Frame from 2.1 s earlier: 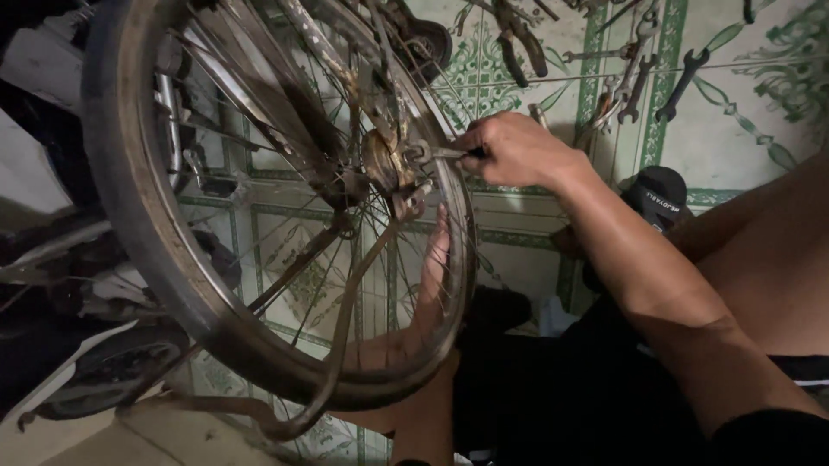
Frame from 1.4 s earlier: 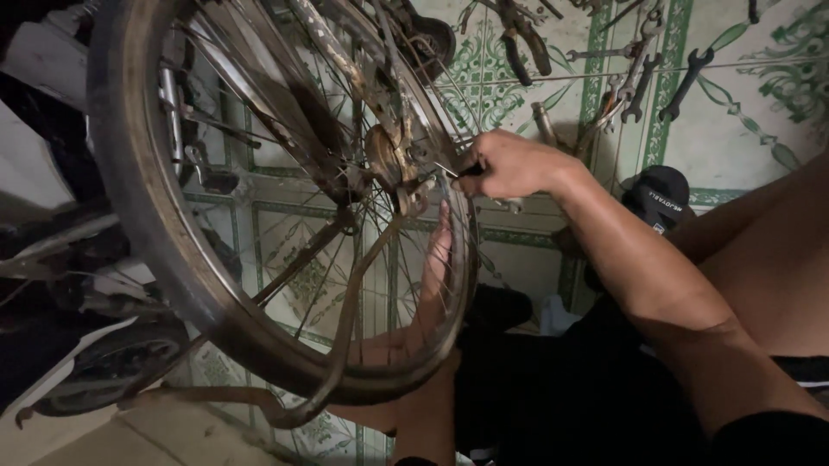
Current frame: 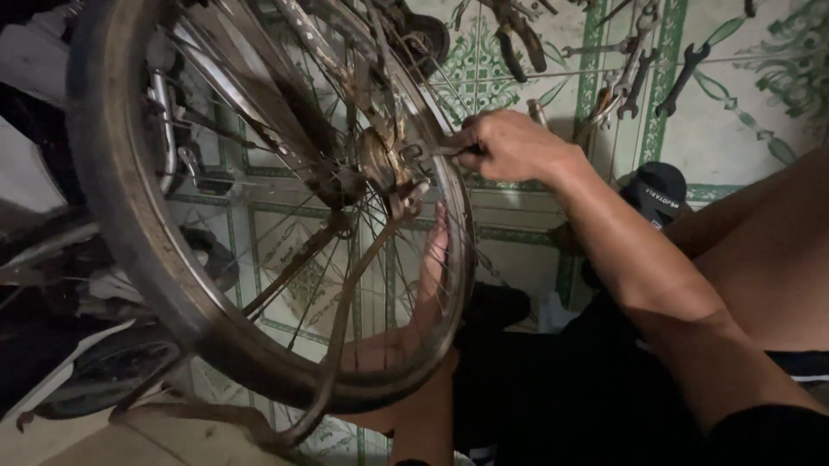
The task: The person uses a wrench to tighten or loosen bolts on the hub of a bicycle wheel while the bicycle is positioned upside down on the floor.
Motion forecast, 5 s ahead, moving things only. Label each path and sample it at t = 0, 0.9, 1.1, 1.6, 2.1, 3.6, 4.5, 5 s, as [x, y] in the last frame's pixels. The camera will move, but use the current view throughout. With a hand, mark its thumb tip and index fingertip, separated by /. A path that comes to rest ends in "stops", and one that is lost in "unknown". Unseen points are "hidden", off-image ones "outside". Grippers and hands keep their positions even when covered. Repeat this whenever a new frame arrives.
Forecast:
dark metal open-end wrench: [448, 150] [453, 171] [445, 173] [462, 167] [460, 162] [469, 147] [451, 170] [458, 175]
left hand: [433, 224]/[459, 228] [442, 224]/[460, 213] [457, 247]/[461, 217] [443, 232]/[441, 203] [437, 211]/[462, 220] [434, 218]/[460, 206] [444, 218]/[465, 205] [426, 222]/[443, 204]
right hand: [466, 161]/[459, 154] [452, 177]/[446, 164] [444, 185]/[438, 167] [471, 185]/[463, 185] [463, 178]/[463, 168] [469, 163]/[456, 154] [464, 197]/[460, 182] [470, 205]/[472, 179]

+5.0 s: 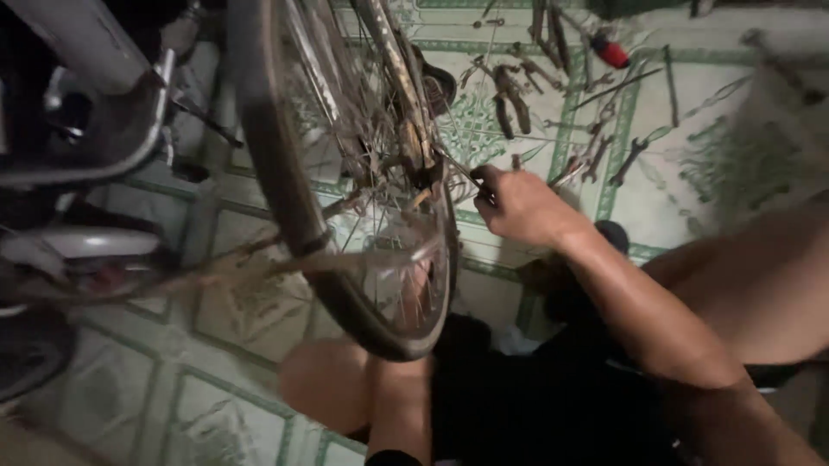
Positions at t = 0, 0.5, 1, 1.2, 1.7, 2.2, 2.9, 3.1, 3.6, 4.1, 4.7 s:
dark metal open-end wrench: [470, 177] [498, 197] [492, 174] [479, 155] [473, 158] [478, 167] [479, 174] [482, 164] [490, 158] [470, 159] [488, 156]
left hand: [429, 224]/[445, 210] [425, 227]/[439, 209] [435, 233]/[446, 214] [447, 233]/[457, 214] [454, 232]/[461, 214] [448, 217]/[470, 220] [444, 242]/[454, 221] [444, 238]/[459, 214] [455, 225]/[464, 212] [456, 232]/[463, 219] [463, 226]/[469, 210]
right hand: [479, 204]/[481, 183] [503, 213]/[485, 191] [499, 190]/[493, 170] [492, 175]/[481, 153] [486, 174]/[478, 157] [485, 185]/[476, 164] [481, 188]/[473, 176] [488, 174]/[484, 164] [494, 169]/[489, 156] [484, 174]/[476, 154] [498, 172]/[492, 157]

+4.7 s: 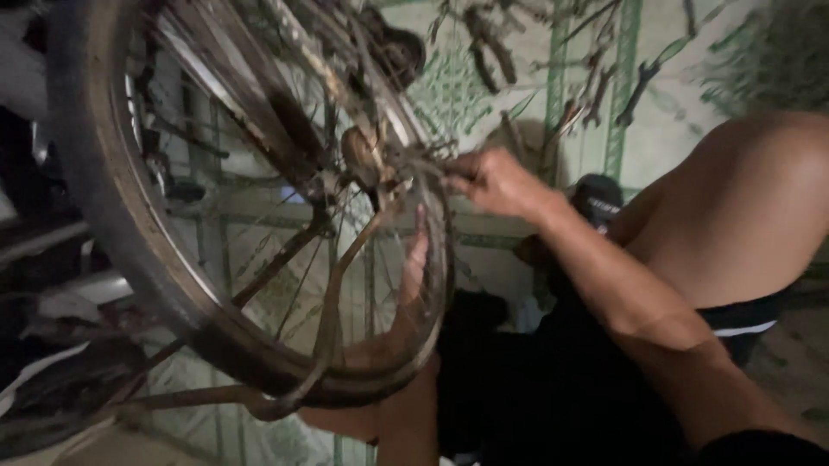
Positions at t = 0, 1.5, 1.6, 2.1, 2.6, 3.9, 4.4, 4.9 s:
dark metal open-end wrench: [435, 167] [420, 169] [420, 167] [425, 183] [430, 181] [426, 190] [430, 194] [425, 170]
left hand: [425, 238]/[431, 218] [414, 247]/[425, 232] [414, 246]/[426, 231] [408, 237]/[421, 221] [407, 239]/[419, 222] [416, 241]/[428, 220] [415, 239]/[425, 223] [408, 233]/[433, 229]
right hand: [447, 184]/[440, 167] [436, 179]/[424, 160] [436, 178]/[422, 160] [429, 195]/[418, 177] [442, 198]/[434, 187] [439, 205]/[434, 199] [434, 202]/[428, 202] [442, 183]/[433, 165]

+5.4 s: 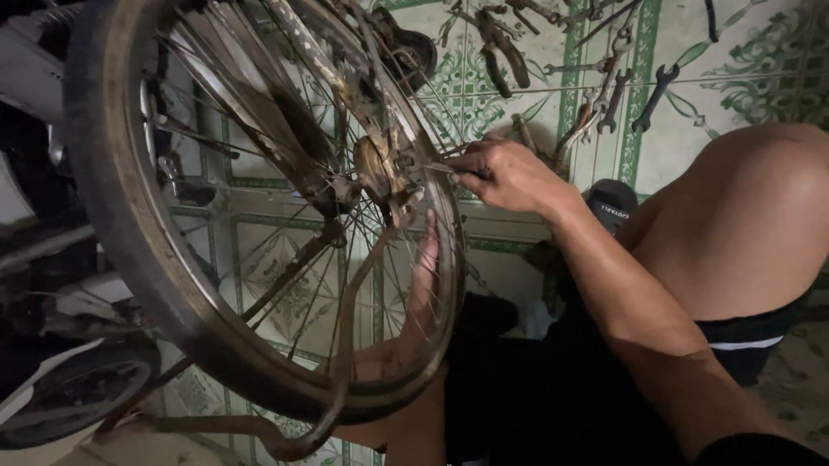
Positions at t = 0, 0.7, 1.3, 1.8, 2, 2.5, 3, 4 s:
dark metal open-end wrench: [446, 168] [436, 186] [443, 178] [453, 176] [450, 182] [448, 190] [454, 187] [448, 174]
left hand: [426, 223]/[450, 232] [418, 223]/[441, 222] [427, 224]/[446, 225] [428, 228]/[447, 222] [425, 215]/[450, 224] [435, 237]/[446, 221] [429, 236]/[446, 226] [428, 232]/[438, 215]
right hand: [458, 181]/[452, 164] [445, 199]/[437, 186] [453, 194]/[445, 185] [463, 192]/[454, 177] [457, 196]/[449, 185] [453, 209]/[447, 196] [460, 197]/[456, 194] [456, 186]/[444, 172]

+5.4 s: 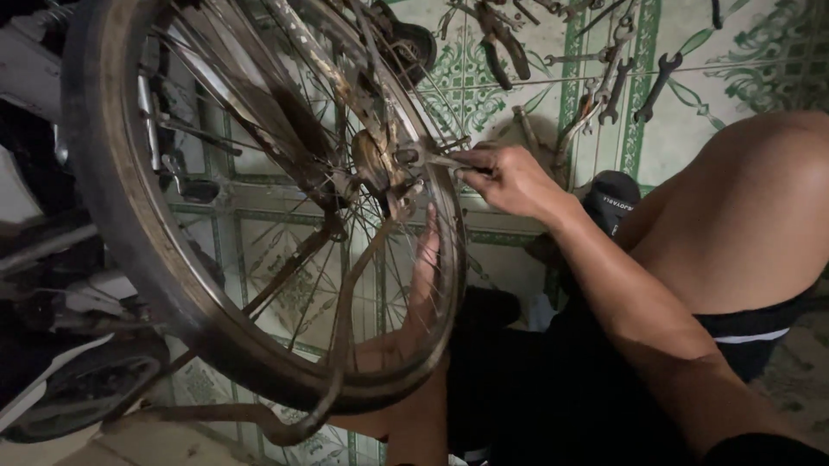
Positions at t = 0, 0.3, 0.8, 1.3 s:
dark metal open-end wrench: [446, 160] [444, 160] [442, 171] [437, 189]
right hand: [462, 178]/[454, 154] [464, 175]/[453, 154] [455, 188]/[443, 170] [450, 206]/[436, 194]

